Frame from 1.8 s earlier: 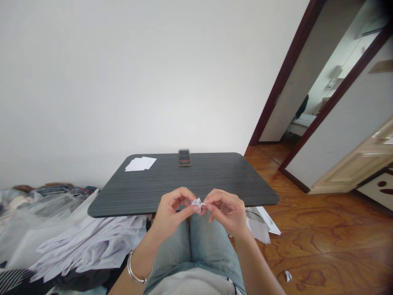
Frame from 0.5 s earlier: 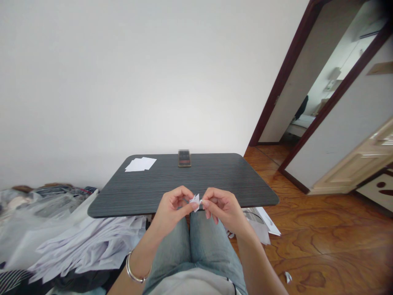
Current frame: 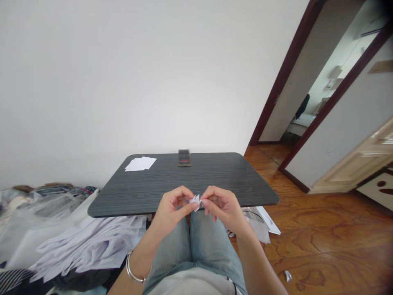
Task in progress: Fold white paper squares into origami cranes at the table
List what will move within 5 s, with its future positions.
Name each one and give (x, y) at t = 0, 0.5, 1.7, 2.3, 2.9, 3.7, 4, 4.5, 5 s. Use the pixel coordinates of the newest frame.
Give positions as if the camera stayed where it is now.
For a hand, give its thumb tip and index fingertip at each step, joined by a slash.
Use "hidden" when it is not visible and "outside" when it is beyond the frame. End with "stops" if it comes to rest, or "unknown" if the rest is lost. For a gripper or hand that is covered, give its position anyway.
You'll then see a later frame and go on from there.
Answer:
white origami crane: (196, 202) (196, 202) (191, 190) (193, 189) (194, 188) (194, 187) (194, 189) (195, 190) (194, 193)
left hand: (199, 204)/(194, 203) (199, 203)/(194, 203) (194, 193)/(188, 187) (193, 196)/(189, 193) (195, 195)/(188, 189) (194, 193)/(192, 189) (195, 194)/(194, 191) (195, 196)/(194, 192) (194, 196)/(193, 196)
right hand: (202, 201)/(201, 205) (202, 201)/(200, 203) (201, 192)/(203, 196) (196, 194)/(197, 196) (198, 193)/(198, 194) (197, 191)/(199, 190) (196, 192)/(197, 192) (198, 193)/(197, 194) (197, 196)/(198, 196)

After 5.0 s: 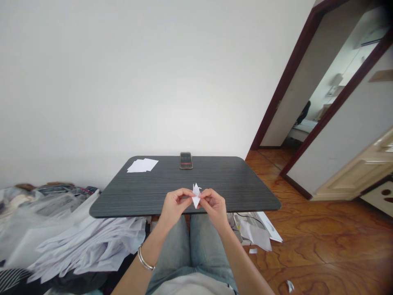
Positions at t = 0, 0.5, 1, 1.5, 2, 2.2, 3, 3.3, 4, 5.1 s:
left hand: (196, 199)/(195, 198) (193, 197)/(197, 197) (195, 197)/(195, 195) (195, 195)/(192, 194) (195, 196)/(191, 192) (196, 196)/(191, 192) (194, 198)/(188, 192) (194, 198)/(188, 193) (193, 199)/(187, 192) (197, 198)/(194, 191)
right hand: (199, 198)/(200, 199) (203, 193)/(201, 192) (198, 194)/(199, 193) (197, 195)/(198, 193) (197, 194)/(196, 192) (197, 192)/(196, 195) (194, 197)/(195, 200) (194, 199)/(194, 200) (194, 199)/(193, 200) (197, 194)/(201, 192)

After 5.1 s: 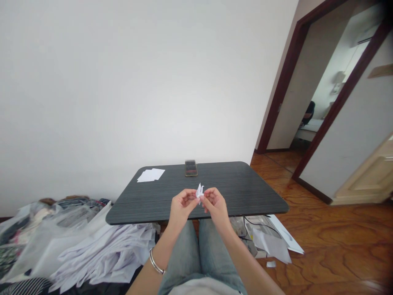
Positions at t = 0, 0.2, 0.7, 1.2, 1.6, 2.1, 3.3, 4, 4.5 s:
white origami crane: (200, 193) (201, 194) (202, 192) (200, 196) (201, 198) (200, 200) (199, 201) (199, 202) (197, 198)
left hand: (201, 200)/(198, 194) (200, 199)/(202, 195) (198, 198)/(202, 198) (199, 200)/(196, 197) (201, 202)/(198, 200) (200, 202)/(199, 202) (198, 203)/(202, 201) (201, 201)/(198, 200) (198, 198)/(196, 196)
right hand: (201, 196)/(205, 195) (202, 196)/(204, 197) (203, 198)/(202, 196) (202, 199)/(204, 197) (202, 200)/(206, 201) (202, 202)/(204, 202) (201, 200)/(204, 200) (202, 200)/(203, 199) (200, 201)/(201, 203)

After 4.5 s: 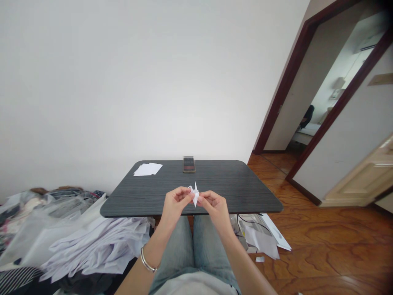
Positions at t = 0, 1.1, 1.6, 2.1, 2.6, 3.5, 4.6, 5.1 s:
left hand: (196, 195)/(194, 193) (198, 197)/(198, 196) (198, 198)/(198, 197) (196, 194)/(192, 196) (196, 193)/(195, 198) (198, 196)/(195, 200) (199, 197)/(194, 201) (200, 197)/(195, 204)

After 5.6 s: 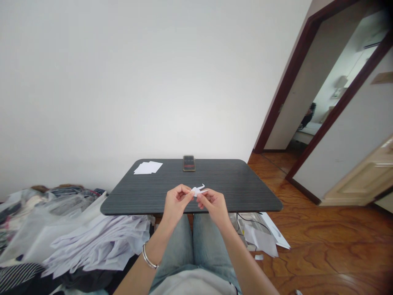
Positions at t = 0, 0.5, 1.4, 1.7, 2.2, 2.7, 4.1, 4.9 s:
right hand: (197, 194)/(196, 199) (198, 192)/(197, 197) (200, 192)/(197, 197) (196, 196)/(196, 196) (202, 195)/(199, 195) (202, 190)/(198, 202) (204, 193)/(207, 202) (205, 193)/(208, 203)

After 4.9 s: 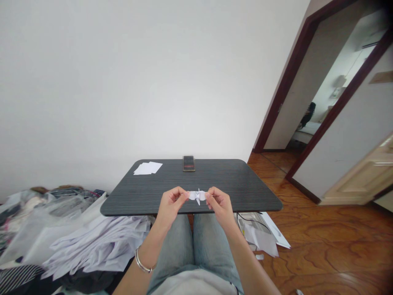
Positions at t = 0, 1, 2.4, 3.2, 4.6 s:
left hand: (191, 192)/(188, 201) (199, 196)/(193, 201) (195, 195)/(190, 202) (186, 192)/(184, 191) (189, 188)/(188, 189)
right hand: (206, 193)/(209, 203) (204, 194)/(207, 203) (205, 195)/(208, 203) (208, 188)/(209, 200) (196, 198)/(197, 207)

